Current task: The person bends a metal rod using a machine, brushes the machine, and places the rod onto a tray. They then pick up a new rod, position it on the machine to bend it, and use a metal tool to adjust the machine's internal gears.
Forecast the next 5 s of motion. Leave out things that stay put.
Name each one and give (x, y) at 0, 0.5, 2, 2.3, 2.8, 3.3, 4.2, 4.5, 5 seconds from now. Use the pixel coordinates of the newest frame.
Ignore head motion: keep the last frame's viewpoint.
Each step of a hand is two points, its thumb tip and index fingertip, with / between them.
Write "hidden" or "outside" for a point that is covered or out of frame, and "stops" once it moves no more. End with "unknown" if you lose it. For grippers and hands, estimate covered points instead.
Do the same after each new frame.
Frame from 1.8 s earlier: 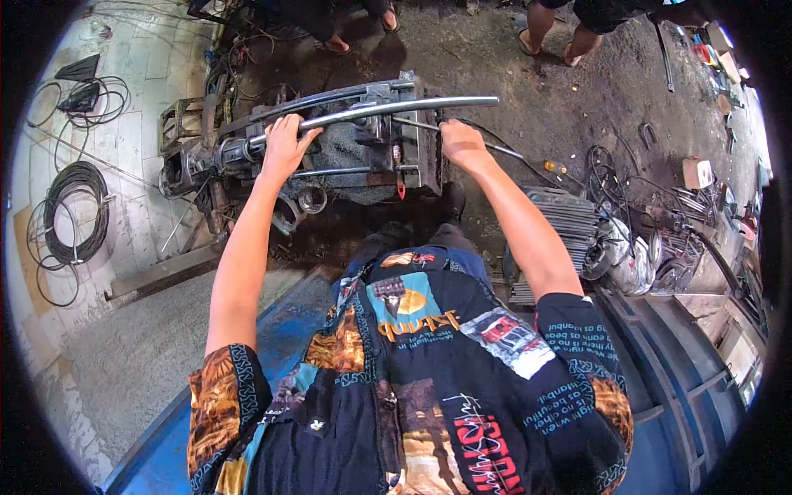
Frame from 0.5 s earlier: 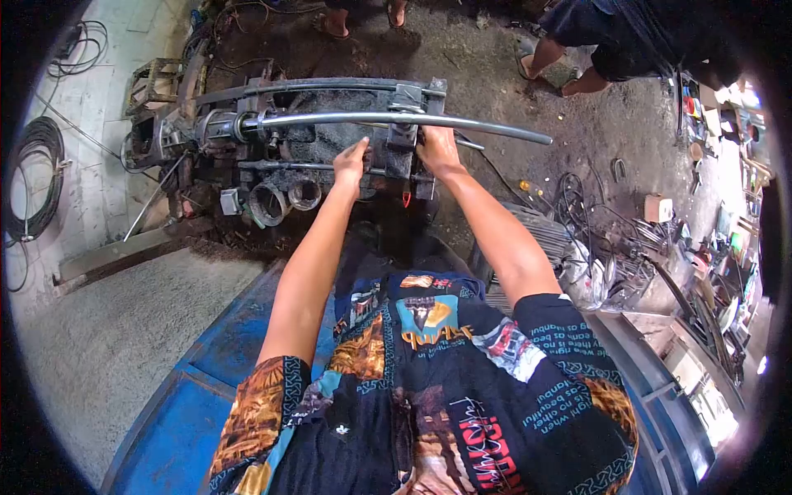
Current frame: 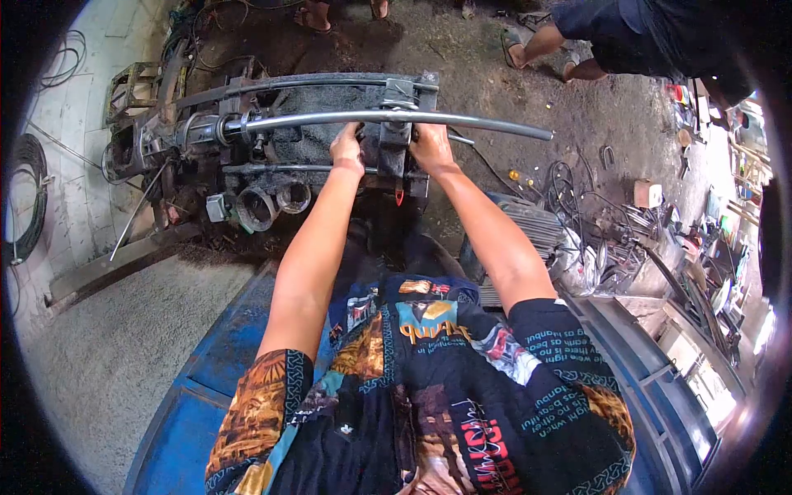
long shiny metal rod: (402, 116) (402, 116) (397, 103) (415, 109) (395, 108) (361, 105) (404, 114) (404, 104) (396, 103)
left hand: (355, 115)/(360, 119) (342, 121)/(347, 121) (214, 157)/(231, 147) (206, 148)/(222, 140) (198, 147)/(216, 136) (209, 164)/(224, 153) (321, 184)/(300, 159) (349, 195)/(329, 199) (307, 165)/(291, 164)
right hand: (414, 136)/(408, 115) (445, 161)/(447, 154) (327, 134)/(332, 122) (403, 88)/(428, 90) (327, 165)/(337, 149) (436, 98)/(465, 106) (400, 148)/(406, 153) (489, 28)/(476, 33) (528, 59)/(526, 71)

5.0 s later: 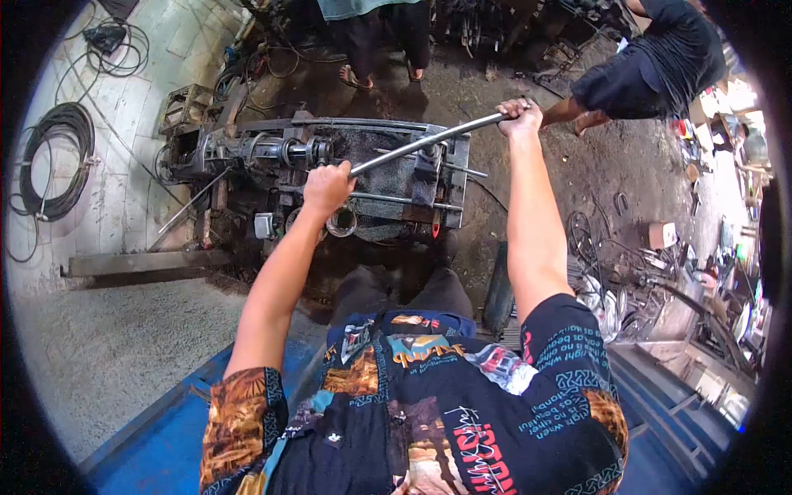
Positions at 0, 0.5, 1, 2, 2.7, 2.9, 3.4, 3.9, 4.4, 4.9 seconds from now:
thin metal lever bar: (193, 200) (193, 200) (193, 200) (193, 200) (193, 200) (193, 200) (193, 200) (193, 200) (191, 207) (165, 210)
left hand: (354, 178)/(342, 176) (346, 144)/(342, 135) (354, 130)/(348, 127) (295, 210)/(277, 186) (291, 225)/(276, 206) (290, 222)/(276, 200) (246, 168)/(236, 134) (153, 160)/(150, 139) (150, 183)/(150, 175) (197, 207)/(194, 193)
right hand: (527, 98)/(525, 106) (547, 147)/(540, 157) (547, 158)/(541, 168) (449, 232)/(444, 234) (386, 217)/(391, 216) (367, 209)/(372, 207) (270, 174)/(280, 162) (185, 173)/(203, 178) (193, 192)/(194, 190) (168, 194)/(170, 199)

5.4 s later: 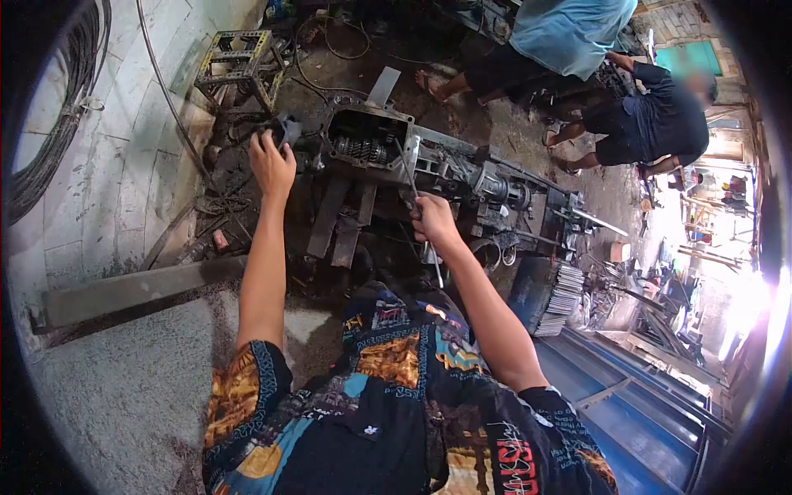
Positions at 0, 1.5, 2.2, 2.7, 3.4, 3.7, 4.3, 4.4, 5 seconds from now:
thin metal lever bar: (424, 223) (390, 203) (398, 209) (470, 255) (483, 249) (482, 247) (482, 238) (482, 238) (476, 238)
left hand: (285, 143)/(266, 132) (281, 139)/(262, 142) (286, 133)/(264, 133) (324, 182)/(297, 175) (343, 208)/(316, 191) (341, 209)/(316, 189) (349, 220)/(319, 199) (353, 226)/(325, 204) (405, 243)/(398, 218)
right hand: (417, 199)/(408, 198) (382, 179)/(379, 173) (389, 183)/(384, 181) (464, 243)/(454, 247) (477, 235)/(467, 240) (476, 236)/(468, 240) (473, 219)/(469, 221) (471, 219)/(467, 222) (506, 225)/(490, 228)

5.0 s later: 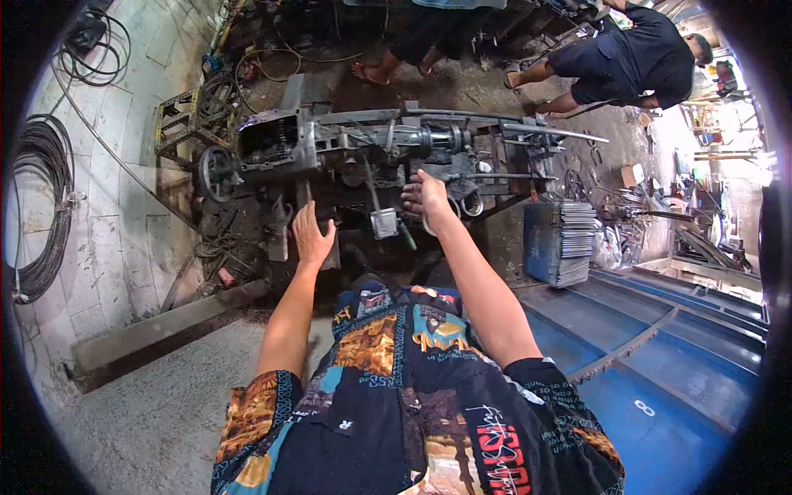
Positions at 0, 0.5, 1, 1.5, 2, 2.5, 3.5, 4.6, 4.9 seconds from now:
long shiny metal rod: (542, 130) (542, 130) (545, 128) (554, 131) (538, 134) (532, 138) (519, 135) (506, 138) (504, 140)
sliding metal clamp carriage: (535, 151) (535, 151) (535, 151) (535, 151) (533, 151) (528, 150) (514, 150) (504, 148) (504, 147)
left hand: (330, 222)/(311, 201) (391, 235)/(376, 232) (412, 238)/(406, 241) (409, 223)/(421, 237) (435, 136)/(426, 139) (429, 106)/(426, 103) (421, 105)/(417, 99) stops
right hand: (420, 169)/(409, 178) (559, 125)/(559, 118) (556, 125)/(554, 127) (562, 126)/(564, 115) (563, 132)/(553, 129) (545, 127)/(533, 125) (527, 128)/(519, 125) (517, 125)/(506, 123) (510, 125)/(516, 127)

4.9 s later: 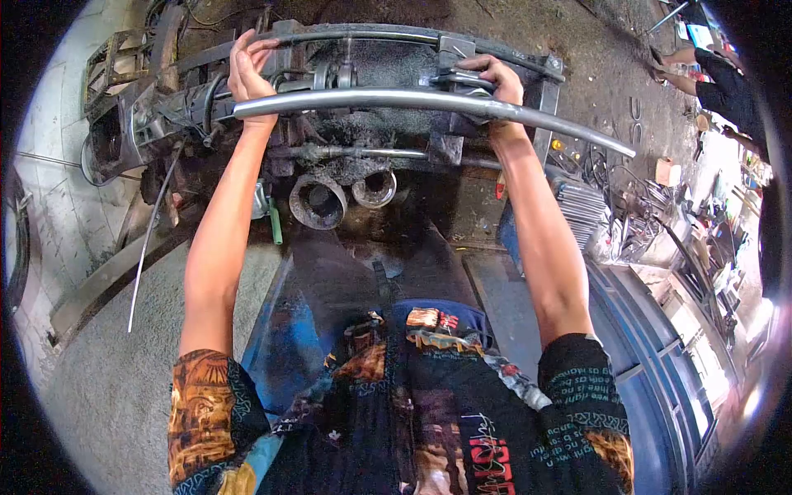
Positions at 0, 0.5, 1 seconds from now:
right hand: (463, 72)/(479, 78) (463, 72)/(474, 77) (480, 65)/(458, 63)

